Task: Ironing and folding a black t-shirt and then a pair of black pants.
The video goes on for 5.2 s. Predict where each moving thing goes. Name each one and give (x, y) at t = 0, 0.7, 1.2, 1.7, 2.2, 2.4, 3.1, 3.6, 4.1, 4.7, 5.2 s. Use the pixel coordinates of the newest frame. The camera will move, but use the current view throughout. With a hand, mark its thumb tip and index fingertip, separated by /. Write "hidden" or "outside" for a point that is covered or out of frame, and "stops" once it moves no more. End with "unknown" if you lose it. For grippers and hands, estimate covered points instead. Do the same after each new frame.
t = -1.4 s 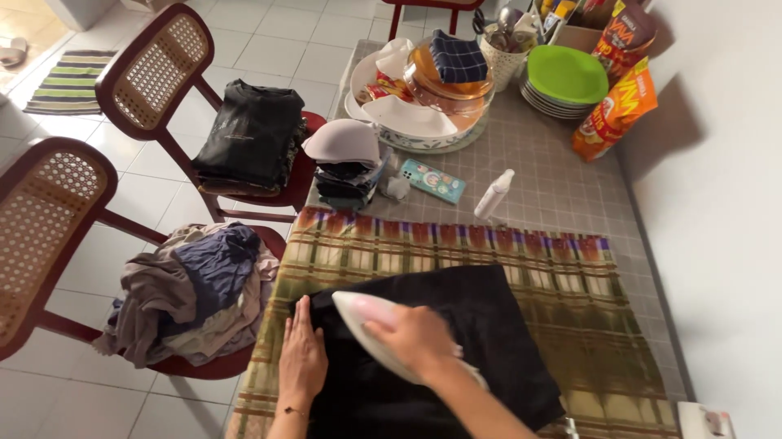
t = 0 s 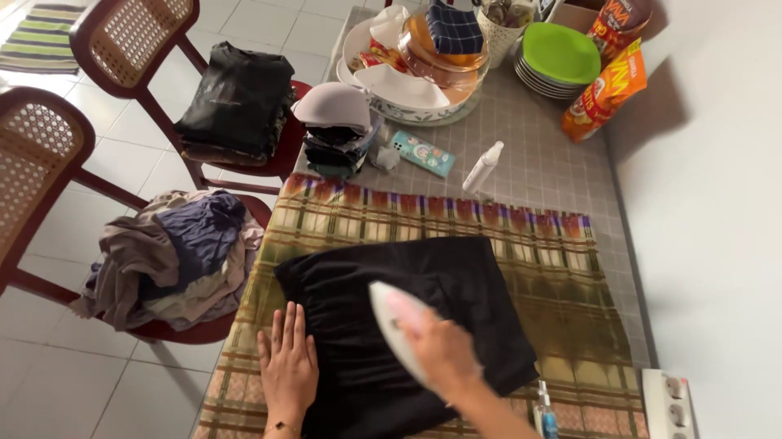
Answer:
pink and white iron: (409, 329) (405, 365) (387, 403) (459, 380) (496, 300) (511, 287) (483, 328) (568, 294) stops
black pants with white logo: (401, 335) (401, 335) (401, 335) (401, 335) (401, 335) (401, 335) (401, 335) (401, 335) (399, 336) (353, 347) (354, 345)
left hand: (310, 336)/(297, 307) (264, 333)/(273, 316) (329, 361)/(324, 330) (326, 359)/(320, 328) (350, 328)/(335, 298) (349, 327)/(334, 296) (350, 327)/(334, 295) (348, 327)/(333, 297) (349, 334)/(356, 326) (337, 326)/(325, 310) (340, 371)/(325, 320)
right hand: (401, 322)/(419, 316) (404, 375)/(413, 358) outside/(408, 408) (462, 389)/(470, 368) (489, 277)/(510, 284) (498, 252)/(517, 268) (490, 320)/(495, 315) (560, 276)/(584, 280) (502, 344)/(525, 329) (359, 420)/(364, 377) (560, 310)/(597, 288)

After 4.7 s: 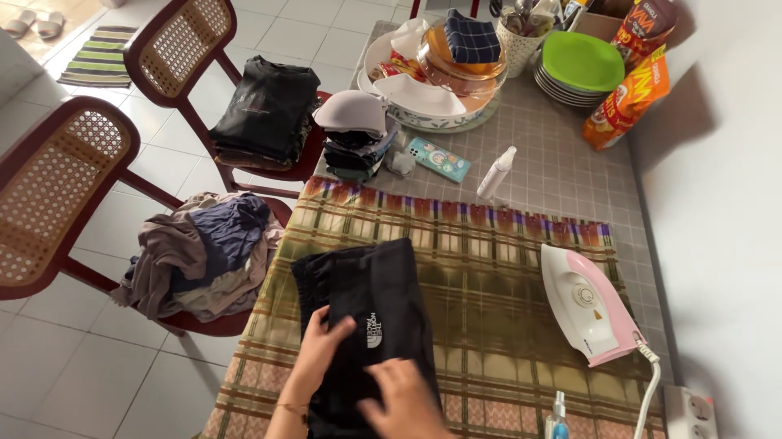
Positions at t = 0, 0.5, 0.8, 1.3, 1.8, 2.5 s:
pink and white iron: (588, 304) (588, 304) (568, 295) (401, 326) (402, 400) (402, 388)
left hand: (349, 320)/(339, 306) (349, 363)/(337, 312) (345, 383)/(334, 324) (332, 382)/(333, 344) (310, 376)/(313, 347) (283, 327)/(278, 314)
right hand: (364, 410)/(372, 369) (573, 315)/(612, 292) (563, 277)/(569, 280) (392, 313)/(409, 310) (408, 411)/(417, 382) (401, 392)/(406, 376)

